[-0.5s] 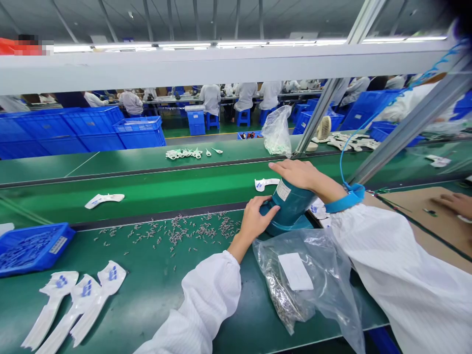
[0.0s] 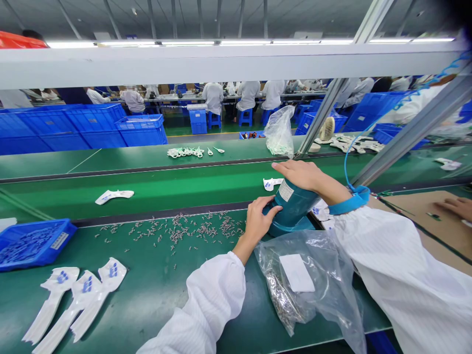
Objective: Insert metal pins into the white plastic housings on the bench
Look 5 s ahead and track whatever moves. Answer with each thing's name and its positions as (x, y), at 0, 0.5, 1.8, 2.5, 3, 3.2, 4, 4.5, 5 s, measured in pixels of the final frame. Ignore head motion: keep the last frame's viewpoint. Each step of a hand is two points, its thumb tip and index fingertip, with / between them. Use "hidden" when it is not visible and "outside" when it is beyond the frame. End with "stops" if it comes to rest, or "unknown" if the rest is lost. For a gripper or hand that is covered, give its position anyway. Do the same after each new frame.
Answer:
left hand: (282, 207)/(278, 197) (280, 206)/(278, 196) (281, 206)/(279, 195) (280, 207)/(278, 197) (263, 202)/(263, 194) (257, 203)/(261, 202) (264, 207)/(260, 206) stops
right hand: (274, 166)/(273, 169) (273, 166)/(273, 168) (273, 166)/(273, 169) (273, 166)/(274, 170) (273, 166)/(273, 169) (273, 166)/(274, 170) (273, 166)/(273, 169) (281, 166)/(287, 170) (281, 169)/(286, 173)

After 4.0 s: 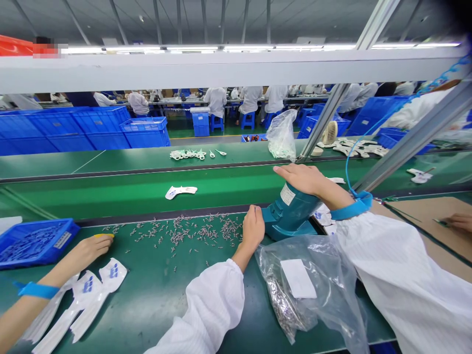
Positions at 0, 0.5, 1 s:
right hand: (275, 169)/(275, 172) (283, 169)/(289, 173) (283, 172)/(288, 176)

